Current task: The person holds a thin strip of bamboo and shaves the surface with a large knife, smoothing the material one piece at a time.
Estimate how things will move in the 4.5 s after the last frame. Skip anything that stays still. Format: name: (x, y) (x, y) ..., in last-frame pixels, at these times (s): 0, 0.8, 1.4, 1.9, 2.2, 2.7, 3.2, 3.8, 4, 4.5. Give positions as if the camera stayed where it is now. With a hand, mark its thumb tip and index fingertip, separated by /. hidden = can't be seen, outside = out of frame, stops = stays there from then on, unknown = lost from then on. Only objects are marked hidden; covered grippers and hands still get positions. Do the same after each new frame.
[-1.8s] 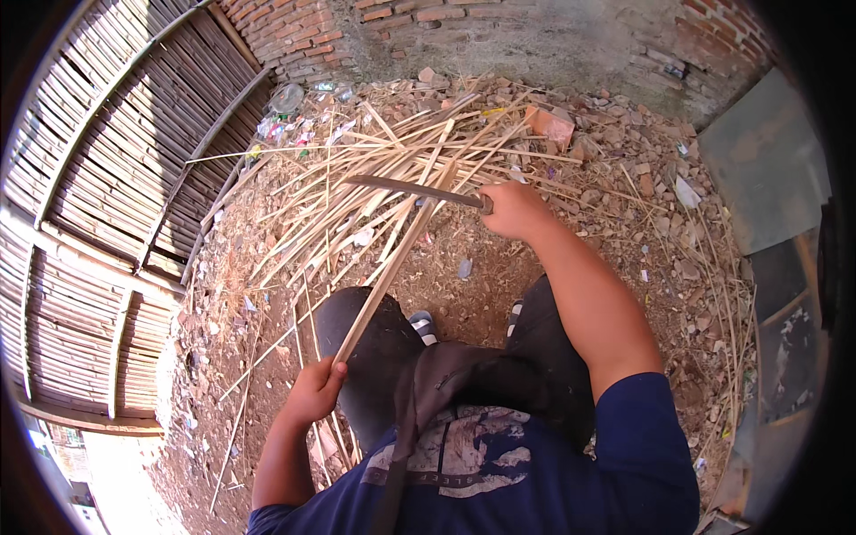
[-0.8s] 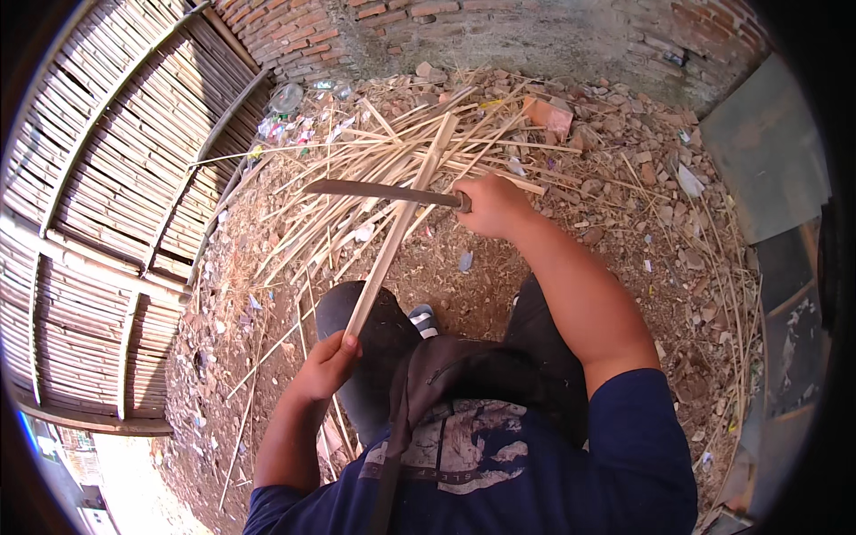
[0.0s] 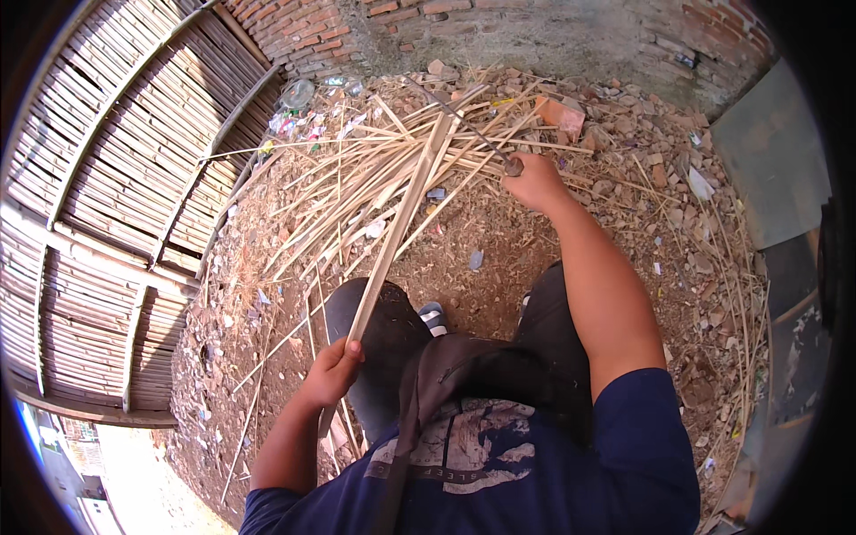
large knife: (465, 124) (582, 105) (574, 111) (548, 109) (524, 113) (507, 98) (442, 158) (407, 228) (401, 256) (404, 231)
thin bamboo strip: hidden hidden (337, 338) (346, 346) (329, 338) (306, 270) (375, 184) (454, 199) stops
left hand: (356, 342)/(361, 362) (349, 179)/(332, 167) (360, 396)/(345, 404) (362, 406)/(357, 409) (347, 405)/(348, 406) (311, 346)/(310, 349) (361, 288)/(360, 288) (421, 301)/(412, 305) (421, 307)/(410, 303) (427, 310)/(412, 299)
right hand: (508, 181)/(509, 163) (560, 152)/(569, 158) (553, 150)/(562, 154) (534, 151)/(542, 156) (514, 158)/(525, 161) (517, 169)/(527, 168) (502, 206)/(507, 186) (482, 240)/(475, 227) (477, 251)/(469, 236) (476, 244)/(475, 230)

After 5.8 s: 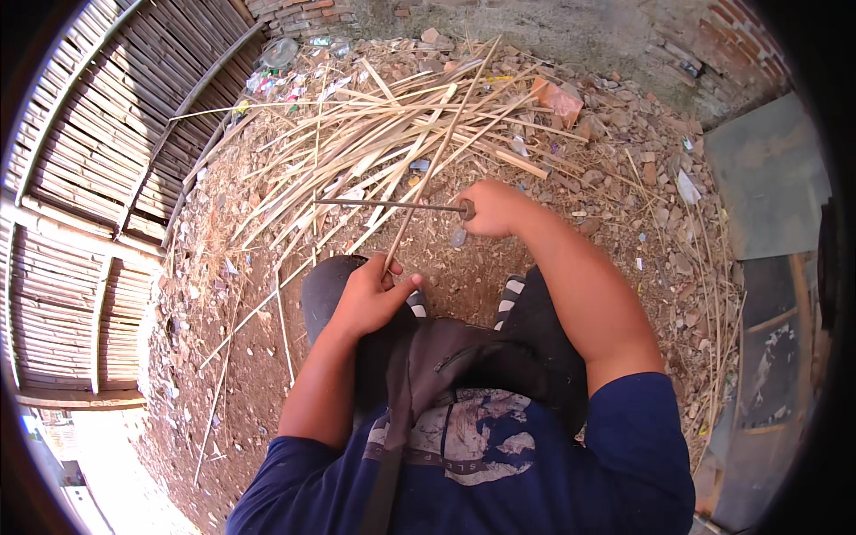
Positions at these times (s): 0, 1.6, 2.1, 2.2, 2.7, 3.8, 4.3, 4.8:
large knife: (395, 205) (398, 191) (383, 244) (406, 167) (419, 167) (399, 184) (378, 240) (406, 171)
left hand: (416, 281)/(395, 276) (412, 280)/(396, 281) (415, 285)/(400, 281) (414, 284)/(399, 279) (412, 283)/(399, 280) (410, 291)/(402, 285) (404, 289)/(396, 276) (404, 296)/(400, 275)
right hand: (472, 225)/(466, 215) (476, 214)/(467, 200) (466, 227)/(460, 215) (478, 218)/(474, 209) (492, 196)/(491, 184) (479, 211)/(474, 192) (460, 225)/(453, 213) (477, 197)/(474, 189)

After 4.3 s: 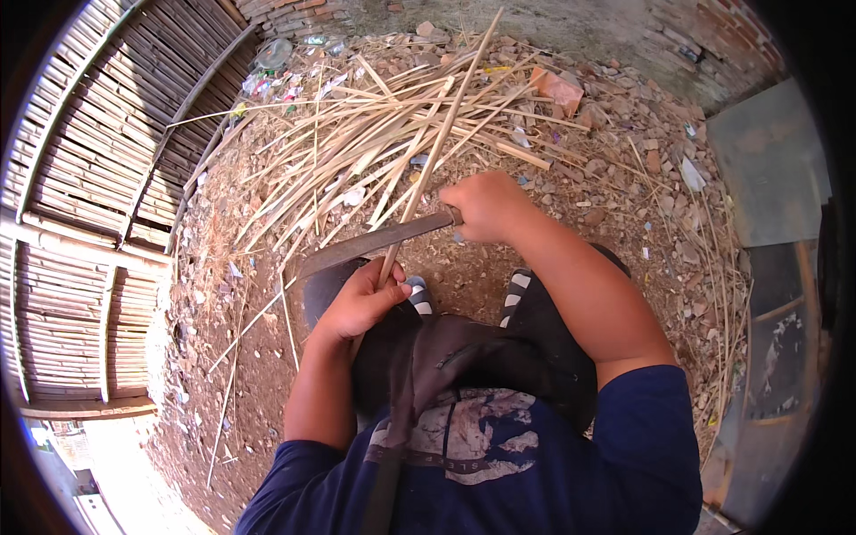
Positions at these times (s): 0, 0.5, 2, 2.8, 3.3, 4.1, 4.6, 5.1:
large knife: (381, 238) (408, 167) (437, 109) (392, 200) (434, 116) (393, 189) (394, 212) (391, 207)
thin bamboo strip: (432, 158) (431, 162) (436, 160) (432, 159) (433, 171) (420, 198) (420, 194) (413, 191)
left hand: (408, 288)/(401, 276) (409, 295)/(404, 274) (402, 282)/(399, 285) (379, 293)/(380, 306) (384, 291)/(383, 306) (358, 321)/(362, 336) stops
right hand: (465, 221)/(458, 209) (482, 191)/(479, 183) (498, 163)/(498, 143) (479, 194)/(478, 180) (500, 170)/(498, 159) (482, 195)/(476, 180) (484, 202)/(474, 194) (480, 204)/(477, 190)

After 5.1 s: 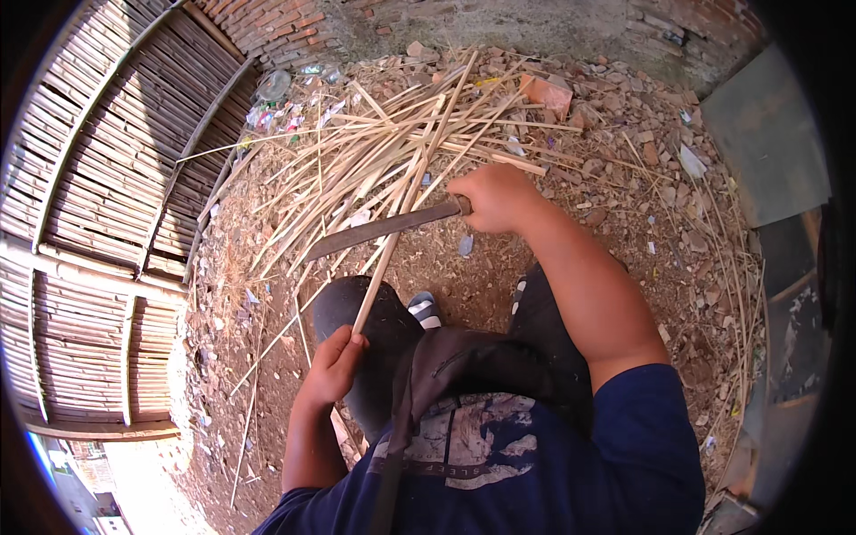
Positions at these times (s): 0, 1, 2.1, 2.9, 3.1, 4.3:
large knife: (387, 226) (396, 173) (380, 230) (397, 196) (414, 165) (472, 135)
thin bamboo strip: (405, 209) (403, 189) (417, 193) (414, 211) (405, 207) (435, 218)
left hand: (359, 336)/(365, 347) (355, 333)/(362, 339) (365, 327)/(370, 333) (391, 337)/(369, 340) stops
right hand: (471, 215)/(467, 202) (468, 192)/(483, 180) (455, 219)/(460, 203) (468, 220)/(470, 200) (474, 199)/(480, 186) (508, 182)/(514, 166)

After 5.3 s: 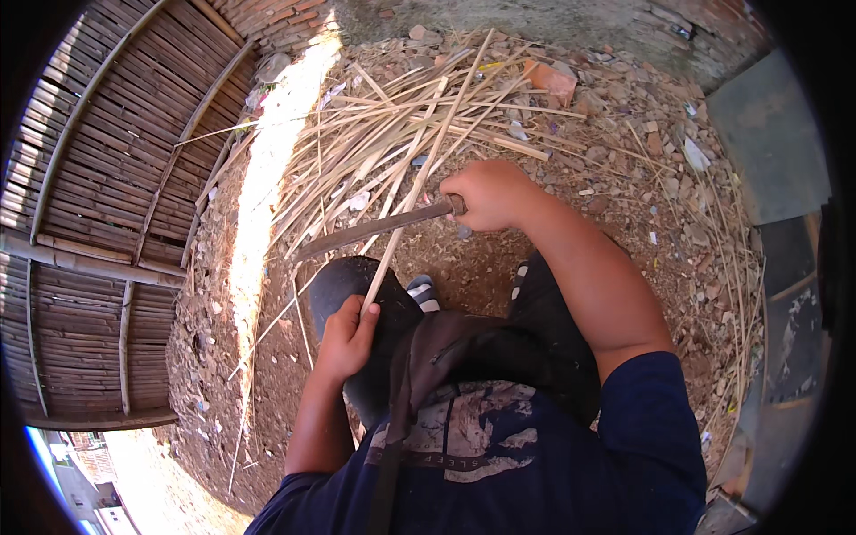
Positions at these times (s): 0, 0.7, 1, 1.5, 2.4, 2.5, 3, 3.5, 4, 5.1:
large knife: (380, 226) (364, 214) (371, 223) (376, 177) (401, 135) (403, 128) (417, 97) (391, 132) (367, 232) (376, 225)
thin bamboo strip: (419, 185) (398, 186) (398, 192) (401, 191) (402, 185) (404, 184) (381, 179) (371, 172) (393, 165) (406, 166)
left hand: (374, 306)/(370, 316) (386, 312)/(367, 315) (389, 310)/(369, 312) (387, 319)/(369, 317) (382, 312)/(371, 316) (377, 309)/(372, 314) (363, 304)/(373, 305) (352, 297)/(368, 302) (363, 295)/(370, 298) (370, 296)/(369, 297)
right hand: (454, 220)/(458, 205) (435, 226)/(438, 211) (449, 223)/(443, 213) (449, 207)/(446, 196) (460, 182)/(466, 157) (460, 177)/(471, 153) (458, 159)/(477, 148) (461, 180)/(471, 165) (448, 228)/(448, 210) (458, 217)/(461, 199)

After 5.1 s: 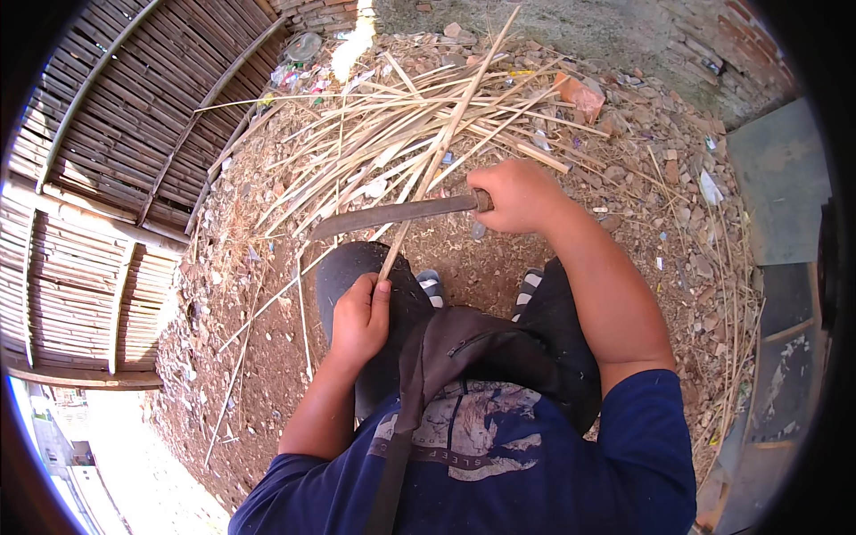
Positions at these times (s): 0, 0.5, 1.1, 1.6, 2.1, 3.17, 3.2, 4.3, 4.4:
large knife: (399, 213) (405, 197) (400, 203) (401, 206) (513, 113) (630, 73) (631, 72) (597, 98) (593, 98)
thin bamboo strip: (436, 158) (443, 161) (440, 166) (440, 169) (458, 182) hidden hidden hidden hidden
left hand: (384, 283)/(382, 284) (387, 286)/(384, 285) (387, 285)/(384, 287) (383, 281)/(381, 285) (386, 289)/(383, 291) (342, 333)/(334, 336) (350, 344)/(341, 348) (367, 373)/(360, 375) (366, 373)/(358, 373)
right hand: (480, 216)/(486, 198) (491, 214)/(484, 199) (485, 220)/(480, 203) (481, 210)/(480, 193) (528, 152)/(534, 150) (596, 102)/(601, 110) (595, 100)/(601, 109) (588, 142)/(597, 148) (586, 144)/(595, 149)

